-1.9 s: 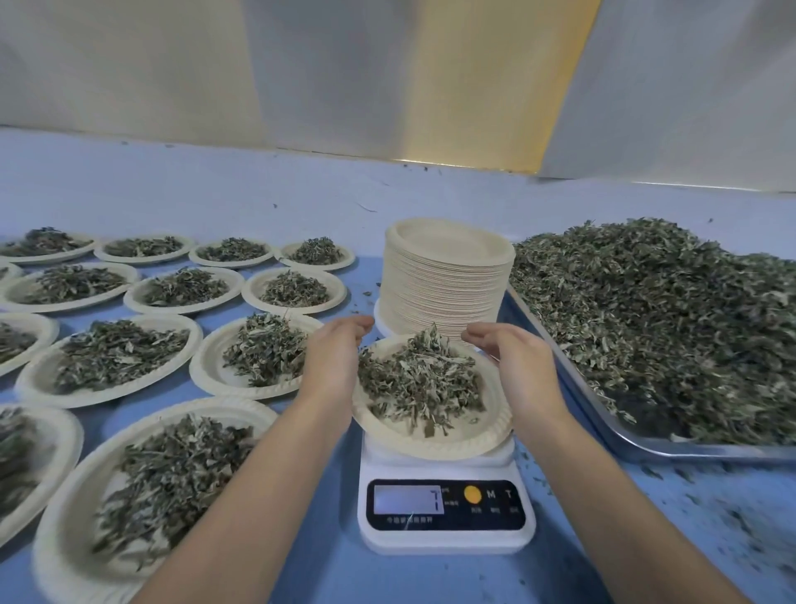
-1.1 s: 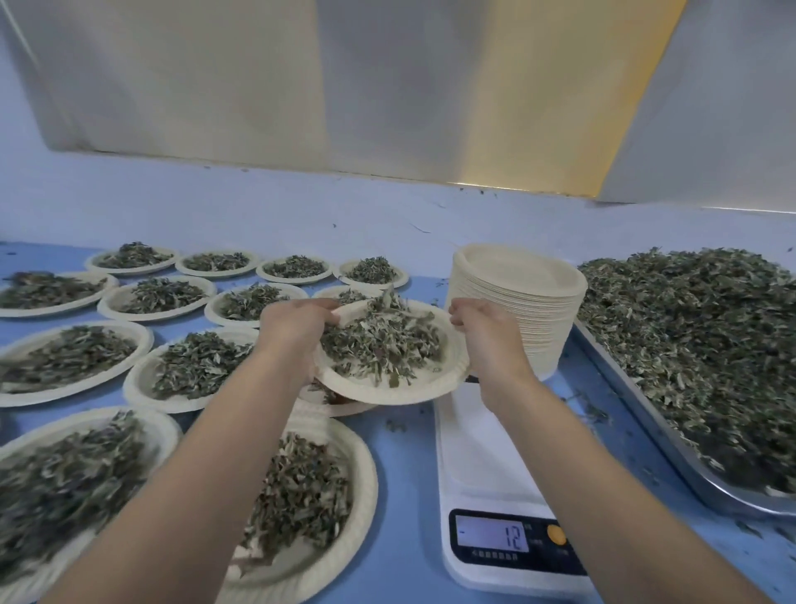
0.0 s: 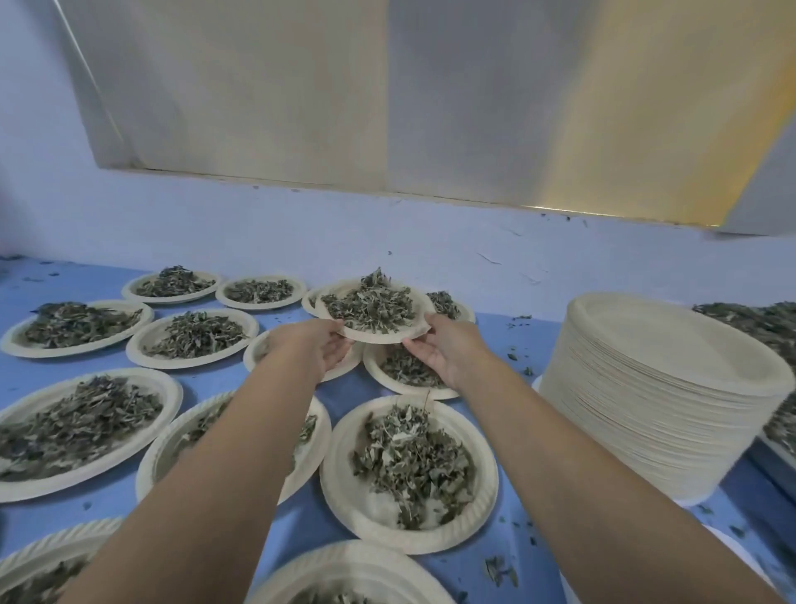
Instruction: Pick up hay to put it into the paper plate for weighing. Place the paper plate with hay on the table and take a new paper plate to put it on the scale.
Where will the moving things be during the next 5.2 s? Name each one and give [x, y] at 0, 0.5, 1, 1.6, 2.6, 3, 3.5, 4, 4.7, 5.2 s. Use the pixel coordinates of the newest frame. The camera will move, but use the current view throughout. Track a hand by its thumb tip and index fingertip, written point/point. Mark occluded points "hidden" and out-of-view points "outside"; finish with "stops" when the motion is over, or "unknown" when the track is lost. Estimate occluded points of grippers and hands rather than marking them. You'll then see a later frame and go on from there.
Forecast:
paper plate: [678, 342] [678, 342] [678, 342] [678, 342] [678, 342] [683, 335] [703, 334] [713, 347] [750, 548] outside
left hand: [345, 330]/[345, 328] [357, 330]/[356, 327] [380, 331]/[382, 325] [556, 365]/[570, 360] [624, 400]/[647, 391] [635, 408]/[656, 398] [632, 403]/[663, 396] [609, 361]/[618, 379] [607, 461]/[601, 464] [572, 475]/[557, 530]
right hand: [422, 319]/[425, 323] [440, 318]/[433, 324] [440, 327]/[429, 323] [626, 350]/[609, 348] [691, 367]/[662, 362] [689, 377]/[684, 358] [714, 369]/[687, 339] [684, 428]/[680, 419] outside outside

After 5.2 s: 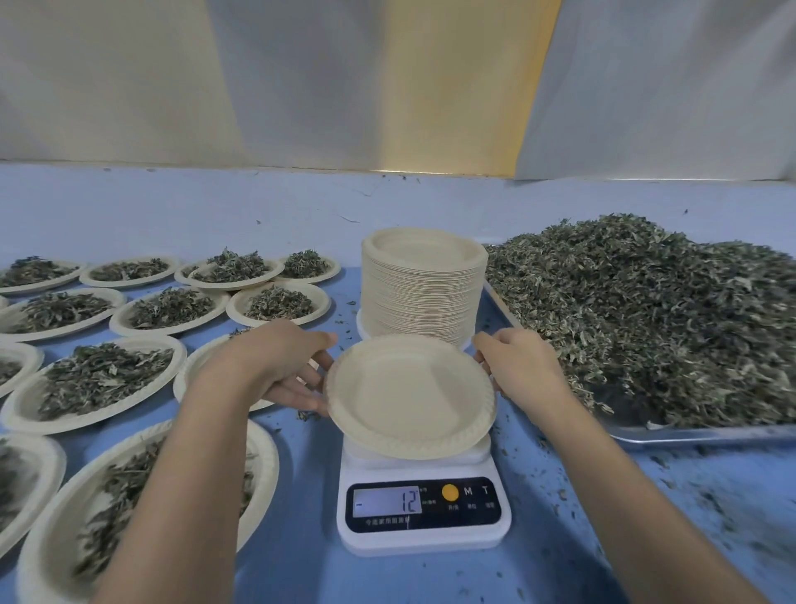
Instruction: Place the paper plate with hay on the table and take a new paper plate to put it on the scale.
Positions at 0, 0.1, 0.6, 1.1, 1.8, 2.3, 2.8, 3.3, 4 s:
handful of hay: hidden hidden hidden hidden hidden hidden hidden [573, 333] [532, 262]
left hand: [337, 336]/[333, 374] [336, 339]/[330, 376] [332, 326]/[319, 343] [480, 292]/[502, 311] [499, 269]/[516, 291] [494, 278]/[515, 296] [496, 282]/[514, 301] [498, 291]/[518, 309] [455, 288]/[472, 293]
right hand: [476, 336]/[481, 359] [474, 340]/[485, 363] [516, 330]/[519, 349] [570, 372]/[577, 404] [540, 317]/[559, 309] [522, 322]/[518, 317] [527, 329]/[529, 320] [561, 324]/[565, 326] [559, 214]/[531, 219]

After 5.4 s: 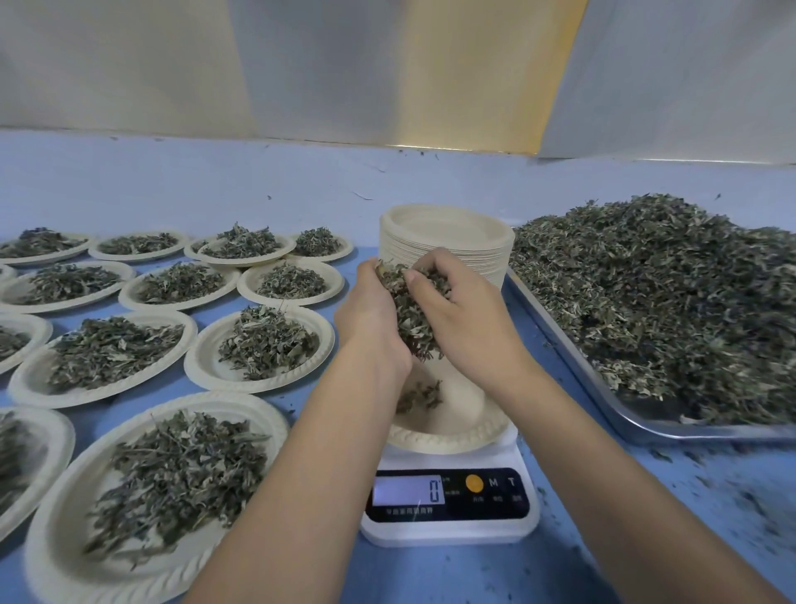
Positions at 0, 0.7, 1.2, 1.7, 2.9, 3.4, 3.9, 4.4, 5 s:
handful of hay: [409, 305] [375, 287] [373, 285] [366, 282] [374, 286] [387, 278] [381, 289] [369, 280] [378, 275]
left hand: [392, 256]/[404, 269] [345, 239]/[375, 257] [344, 238]/[375, 257] [332, 237]/[367, 257] [334, 237]/[382, 259] [364, 237]/[387, 245] [348, 240]/[377, 251] [341, 238]/[372, 256] [349, 228]/[385, 250]
right hand: [409, 268]/[409, 285] [417, 285]/[436, 326] [408, 295]/[430, 341] [424, 298]/[410, 270] [432, 318]/[404, 268] [389, 292]/[383, 254] [409, 291]/[410, 279] [429, 292]/[425, 302] [396, 285]/[394, 265]

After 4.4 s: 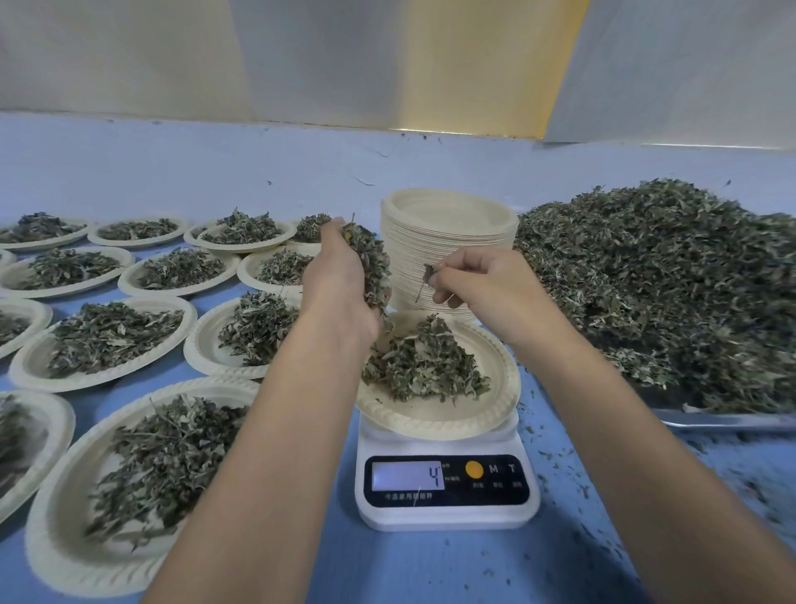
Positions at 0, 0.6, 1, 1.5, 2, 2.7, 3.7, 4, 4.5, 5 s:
handful of hay: [369, 265] [379, 260] [400, 253] [379, 262] [371, 262] [374, 263] [388, 258] [416, 255] [382, 262] [397, 253]
left hand: [341, 221]/[372, 241] [349, 212]/[386, 235] [385, 218]/[411, 228] [350, 227]/[381, 240] [342, 226]/[372, 236] [349, 234]/[379, 240] [363, 227]/[399, 239] [404, 231]/[430, 237] [354, 221]/[384, 229] [385, 220]/[416, 232]
right hand: [430, 278]/[426, 288] [397, 270]/[394, 249] [396, 274]/[405, 243] [436, 259]/[437, 253] [431, 255]/[435, 274] [430, 248]/[427, 250] [385, 281]/[393, 251] [405, 272]/[409, 253] [443, 256]/[435, 259] [393, 273]/[394, 236]

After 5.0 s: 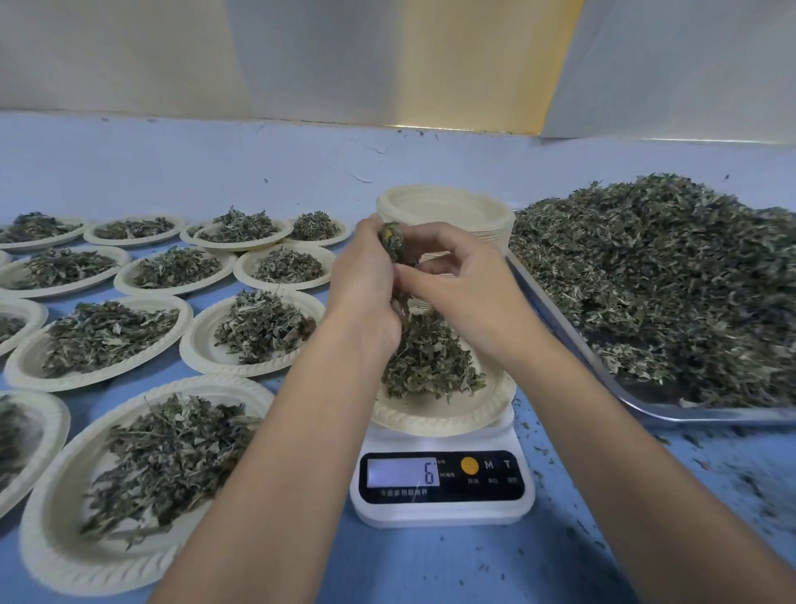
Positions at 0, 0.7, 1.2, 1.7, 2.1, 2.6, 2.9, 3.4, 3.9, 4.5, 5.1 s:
handful of hay: [392, 249] [373, 259] [405, 251] [388, 268] [375, 269] [374, 270] [377, 269] [411, 258] [610, 277] [647, 341] hidden
left hand: [379, 217]/[410, 228] [349, 220]/[379, 228] [396, 223]/[421, 229] [366, 229]/[391, 230] [356, 236]/[378, 231] [356, 238]/[377, 233] [361, 233]/[380, 228] [397, 221]/[415, 215] [589, 252]/[611, 245] [674, 264]/[696, 291] [662, 296]/[660, 270]
right hand: [387, 270]/[388, 232] [450, 256]/[431, 271] [392, 267]/[393, 229] [433, 248]/[437, 255] [435, 246]/[454, 281] [436, 253]/[431, 283] [438, 264]/[415, 282] [440, 241]/[427, 227] [626, 263]/[616, 256] [674, 300]/[656, 281] [665, 303]/[652, 281]

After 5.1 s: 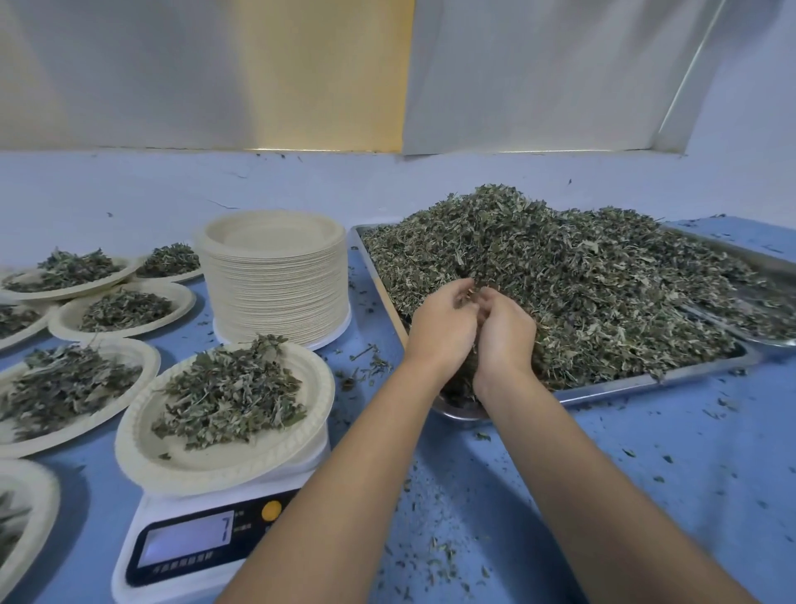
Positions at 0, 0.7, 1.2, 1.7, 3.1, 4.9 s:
paper plate: [226, 413] [226, 413] [226, 413] [226, 413] outside outside
left hand: [474, 300]/[476, 275] [436, 301]/[438, 278] [237, 279]/[258, 258] [147, 341]/[174, 318] outside outside
right hand: [484, 305]/[476, 285] [449, 296]/[424, 285] [329, 305]/[315, 293] [314, 327]/[296, 312] outside outside

